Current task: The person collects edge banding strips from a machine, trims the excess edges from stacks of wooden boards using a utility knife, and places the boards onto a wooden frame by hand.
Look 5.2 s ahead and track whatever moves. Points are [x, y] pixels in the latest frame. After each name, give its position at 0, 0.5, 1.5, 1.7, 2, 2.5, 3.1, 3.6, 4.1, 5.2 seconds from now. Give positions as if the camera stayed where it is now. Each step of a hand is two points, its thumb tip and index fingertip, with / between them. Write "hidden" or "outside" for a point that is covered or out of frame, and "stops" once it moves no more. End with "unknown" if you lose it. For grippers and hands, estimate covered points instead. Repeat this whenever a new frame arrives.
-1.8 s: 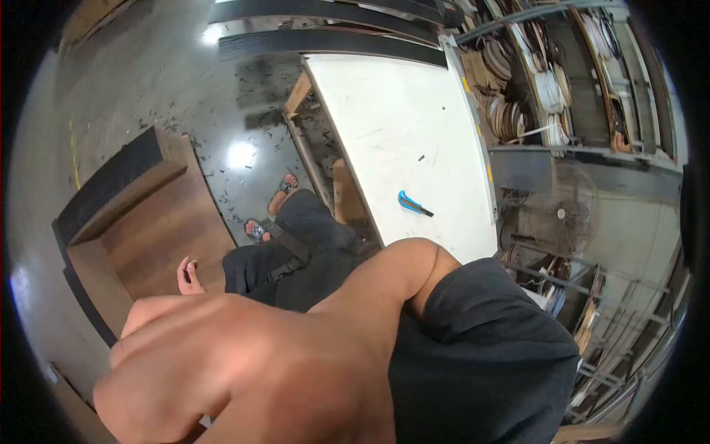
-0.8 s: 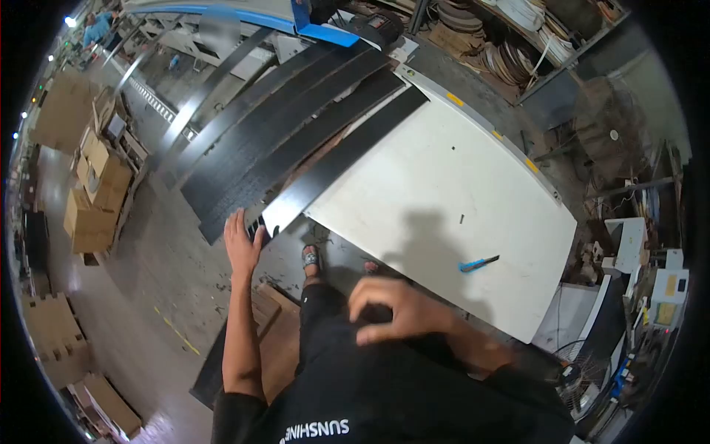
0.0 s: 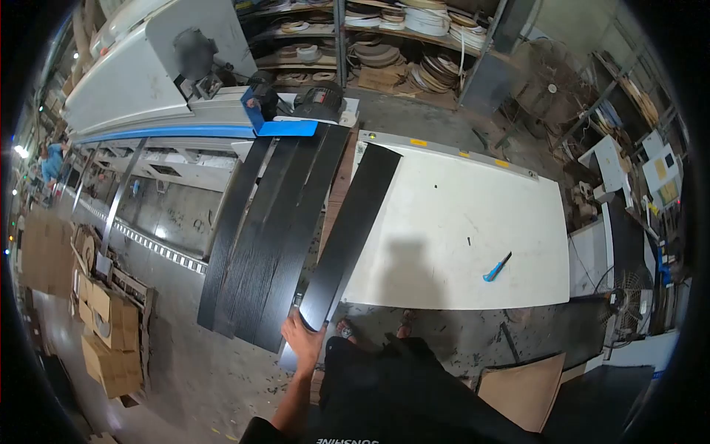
long black board: [351, 233] [358, 237] [394, 240] [394, 240] [394, 240] hidden hidden hidden hidden hidden
long black board: [305, 222] [305, 222] [329, 225] [335, 227] [358, 241] [374, 244] [375, 242] [375, 242] [375, 242] hidden
long black board: [277, 222] [277, 222] [277, 222] [277, 222] [277, 222] [277, 222] [277, 222] [298, 225] [316, 229] [411, 235]
left hand: [322, 326]/[297, 309] [333, 327]/[309, 314] [312, 317]/[281, 302] [322, 321]/[297, 311] [356, 332]/[327, 326] [364, 327]/[337, 319] [282, 294]/[255, 282] [290, 293]/[264, 279] [317, 293]/[293, 279] [373, 307]/[355, 285]
right hand: [447, 386]/[447, 384] [463, 348]/[462, 348] [476, 340]/[473, 339] [464, 358]/[461, 360] [467, 370]/[465, 369] [426, 338]/[426, 337] [395, 354]/[395, 354] [408, 363]/[409, 360] [466, 350]/[463, 352] [470, 358]/[467, 359]

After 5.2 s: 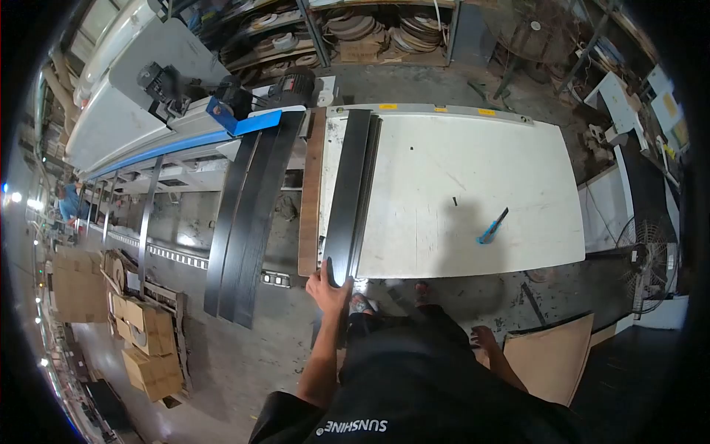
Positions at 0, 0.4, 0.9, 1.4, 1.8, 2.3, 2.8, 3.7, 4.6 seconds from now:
long black board: [346, 205] [391, 167] [391, 167] [391, 167] [391, 167] [391, 167] [391, 167] [391, 167] hidden
long black board: [264, 211] [264, 211] [272, 213] [316, 214] [371, 205] [397, 236] [358, 282] [335, 234] [350, 220]
left hand: [348, 281]/[324, 260] [323, 268]/[296, 256] [279, 264]/[249, 256] [312, 287]/[287, 279] [338, 332]/[310, 319] [347, 358]/[317, 348] [348, 364]/[317, 356] [346, 360]/[316, 351] [279, 261]/[247, 260]
right hand: [473, 328]/[471, 329] [468, 327]/[466, 328] [459, 343]/[458, 339] [471, 325]/[469, 326] [458, 222]/[466, 200] [455, 186]/[466, 160] [414, 250]/[435, 211] [386, 247]/[382, 219] [438, 295]/[441, 282]

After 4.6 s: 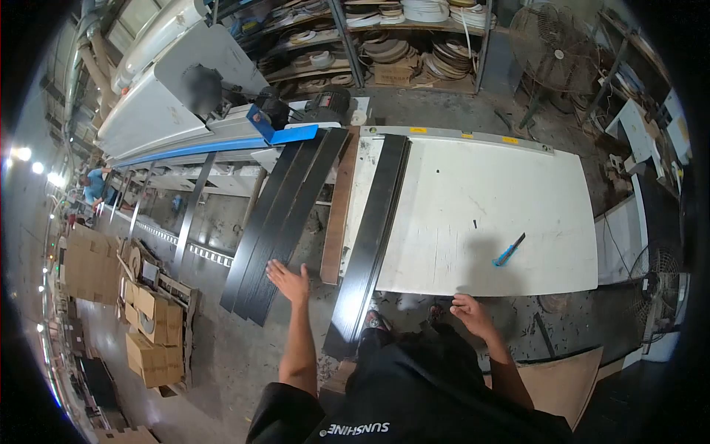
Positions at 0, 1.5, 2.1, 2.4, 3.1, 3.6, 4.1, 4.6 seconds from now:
long black board: [274, 220] [274, 220] [293, 224] [310, 224] [374, 226] hidden hidden hidden
stack of black laminated boards: hidden hidden hidden hidden hidden [369, 240] [411, 243] [499, 304]
left hand: [304, 265]/[273, 260] [329, 278]/[307, 272] [296, 270]/[274, 260] [312, 274]/[287, 266] [367, 294]/[339, 284] [338, 306]/[338, 308] [413, 322]/[411, 327] [459, 241]/[463, 250]
right hand: [452, 309]/[456, 298] [447, 311]/[451, 302] [432, 326]/[436, 319] [434, 325]/[436, 316] [410, 316]/[409, 313] [351, 312]/[363, 305] [418, 326]/[413, 325] [530, 362]/[524, 353]

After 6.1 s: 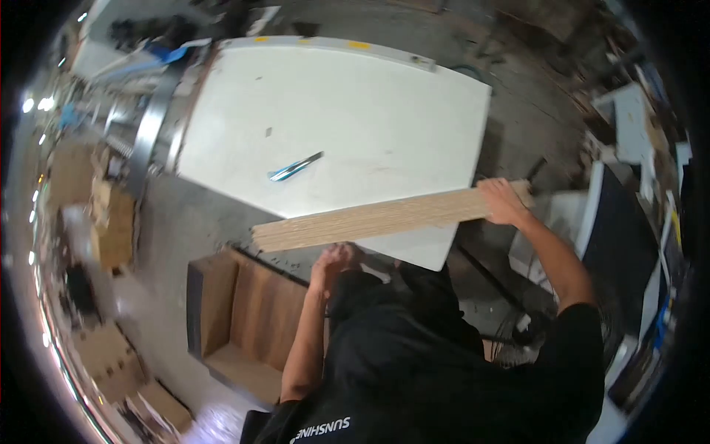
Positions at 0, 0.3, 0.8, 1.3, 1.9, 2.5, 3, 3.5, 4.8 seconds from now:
stack of black laminated boards: [394, 215] [391, 216] [388, 217] [384, 217] [381, 217] [364, 219] [344, 221] [328, 218] [335, 215]
left hand: [321, 251]/[336, 246] [257, 268]/[263, 264] [247, 240]/[252, 226] [244, 239]/[255, 225] [241, 239]/[257, 224] [241, 239]/[256, 223] [272, 251]/[261, 220] [260, 241]/[258, 214] [253, 235]/[264, 212]
right hand: [485, 214]/[480, 185] [484, 214]/[479, 181] [532, 181]/[542, 170] [542, 186]/[533, 181] [541, 183]/[533, 178] [439, 191]/[456, 159] [327, 240]/[312, 210] [323, 239]/[314, 201] [314, 241]/[306, 208]

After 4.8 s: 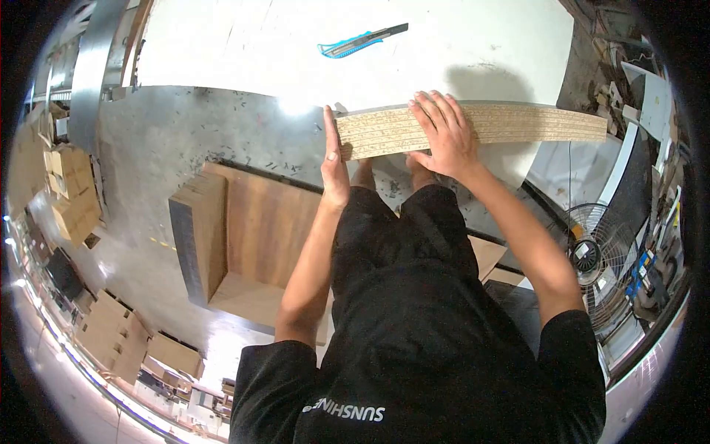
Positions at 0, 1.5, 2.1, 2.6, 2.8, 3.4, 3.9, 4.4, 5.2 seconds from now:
blue utility knife: [359, 42] [329, 122] [320, 129] [329, 118] [327, 110] [333, 127] [332, 157] [341, 176] [335, 141]
stack of black laminated boards: [477, 123] [457, 123] [459, 122] [461, 124] [465, 124] [482, 122] [484, 123] [481, 124] [478, 123]
left hand: [335, 153]/[330, 109] [319, 132]/[322, 120] [308, 136]/[315, 125] [322, 119]/[319, 102] [327, 117]/[326, 109] [328, 135]/[327, 118] [330, 171]/[320, 150] [345, 186]/[336, 161] [334, 158]/[329, 131]
right hand: [411, 152]/[412, 103] [413, 147]/[411, 102] [401, 153]/[403, 96] [389, 149]/[383, 105] stops

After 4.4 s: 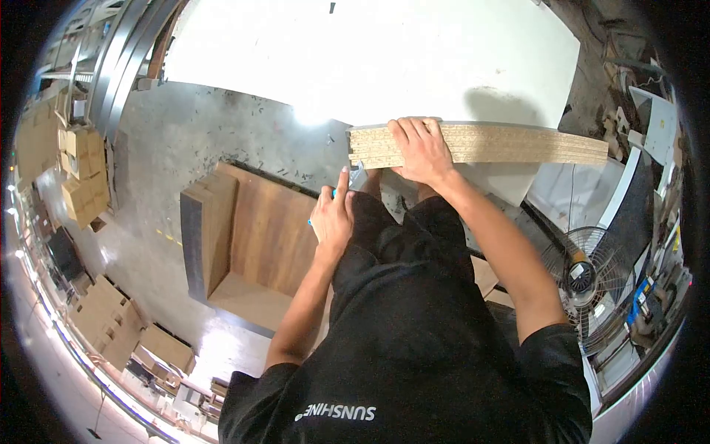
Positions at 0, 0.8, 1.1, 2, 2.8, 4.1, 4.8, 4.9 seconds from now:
blue utility knife: [348, 184] [345, 152] [346, 157] [329, 55] stops
stack of black laminated boards: [479, 143] [476, 143] [480, 143] [489, 142] [518, 143] [508, 151] [506, 143] [507, 144]
left hand: [351, 193]/[344, 170] [343, 167]/[340, 141] [341, 173]/[340, 148] [363, 133]/[347, 91] [372, 169]/[353, 125] [348, 136]/[363, 157] [382, 173]/[360, 133] [378, 169]/[356, 129]
right hand: [393, 164]/[393, 122] [394, 163]/[393, 122] [393, 164]/[394, 122] [393, 166]/[391, 124] [577, 179]/[559, 162] [583, 134]/[582, 164] [585, 127]/[598, 152] [557, 126]/[590, 115]

